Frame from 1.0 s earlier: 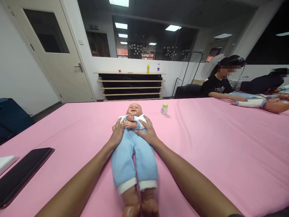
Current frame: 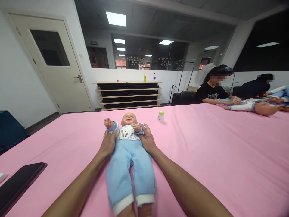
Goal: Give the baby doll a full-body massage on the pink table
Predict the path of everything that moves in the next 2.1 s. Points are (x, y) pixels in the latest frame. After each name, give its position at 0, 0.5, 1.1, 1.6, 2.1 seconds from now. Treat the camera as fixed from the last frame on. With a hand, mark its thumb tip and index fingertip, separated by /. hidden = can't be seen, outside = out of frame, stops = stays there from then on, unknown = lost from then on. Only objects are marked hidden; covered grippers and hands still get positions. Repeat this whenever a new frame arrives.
right hand: (141, 135)/(141, 124) (138, 138)/(136, 128) (147, 129)/(149, 122) (133, 139)/(135, 128) (142, 131)/(143, 124)

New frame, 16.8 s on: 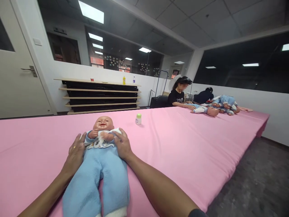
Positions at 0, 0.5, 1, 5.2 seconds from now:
right hand: (115, 137)/(116, 130) (127, 132)/(130, 127) (108, 142)/(106, 136) unknown

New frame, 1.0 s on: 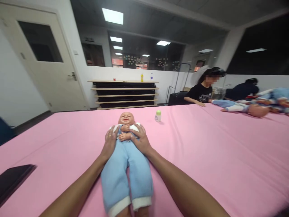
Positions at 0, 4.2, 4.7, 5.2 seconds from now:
baby doll in blue overalls: (126, 154) hidden (120, 150) (123, 153)

